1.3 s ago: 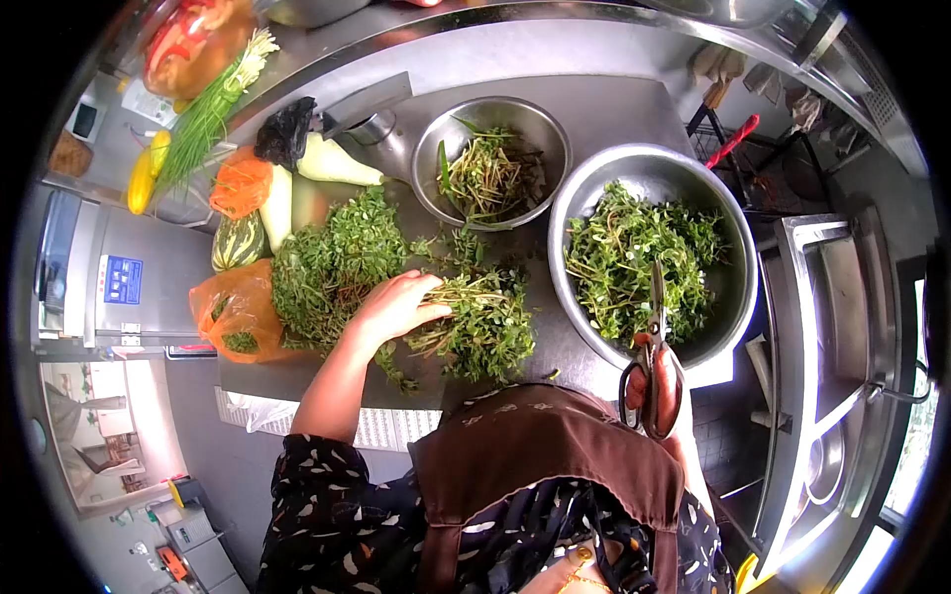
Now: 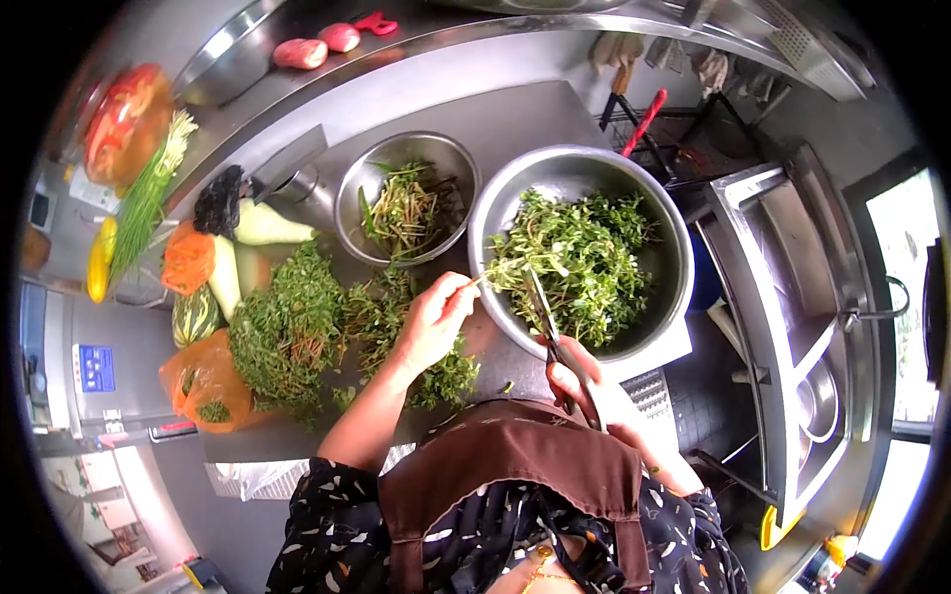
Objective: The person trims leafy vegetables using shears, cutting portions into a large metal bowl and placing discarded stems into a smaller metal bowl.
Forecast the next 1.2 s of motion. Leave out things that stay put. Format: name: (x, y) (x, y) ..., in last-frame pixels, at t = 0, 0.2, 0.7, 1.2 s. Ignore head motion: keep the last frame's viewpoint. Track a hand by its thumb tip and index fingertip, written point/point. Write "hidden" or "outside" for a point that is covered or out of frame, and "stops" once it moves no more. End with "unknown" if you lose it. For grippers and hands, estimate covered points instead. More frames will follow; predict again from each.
metal kitchen shears: (556, 347) (577, 336) (569, 342) (567, 344)
leafy green sprig: (504, 273) (535, 275) (530, 263) (528, 266)
left hand: (469, 293)/(473, 293) (503, 291)/(504, 293) (519, 275)/(514, 273) (518, 278)/(512, 276)
right hand: (547, 370)/(541, 346) (567, 350)/(558, 339) (565, 358)/(552, 342) (561, 360)/(549, 345)

